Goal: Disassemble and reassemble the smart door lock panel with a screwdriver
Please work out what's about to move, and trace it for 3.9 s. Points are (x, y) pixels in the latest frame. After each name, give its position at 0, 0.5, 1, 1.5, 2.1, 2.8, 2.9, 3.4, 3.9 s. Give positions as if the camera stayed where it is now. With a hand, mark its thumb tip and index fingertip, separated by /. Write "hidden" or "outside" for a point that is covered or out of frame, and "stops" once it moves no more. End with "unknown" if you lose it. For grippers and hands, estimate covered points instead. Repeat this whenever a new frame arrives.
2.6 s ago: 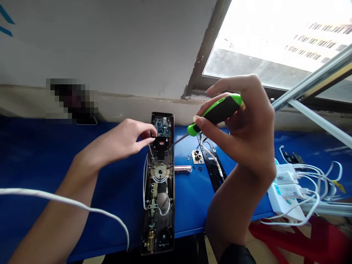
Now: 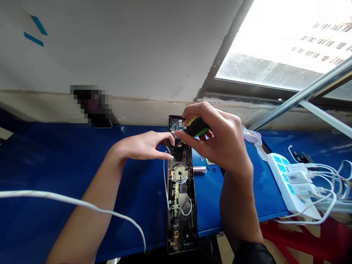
right hand: (186, 133)/(182, 122) (188, 133)/(182, 120) (191, 136)/(182, 117) (193, 137)/(182, 117) (191, 134)/(181, 117) (193, 133)/(179, 115) (191, 133)/(179, 115) (188, 133)/(180, 115) (192, 133)/(182, 116)

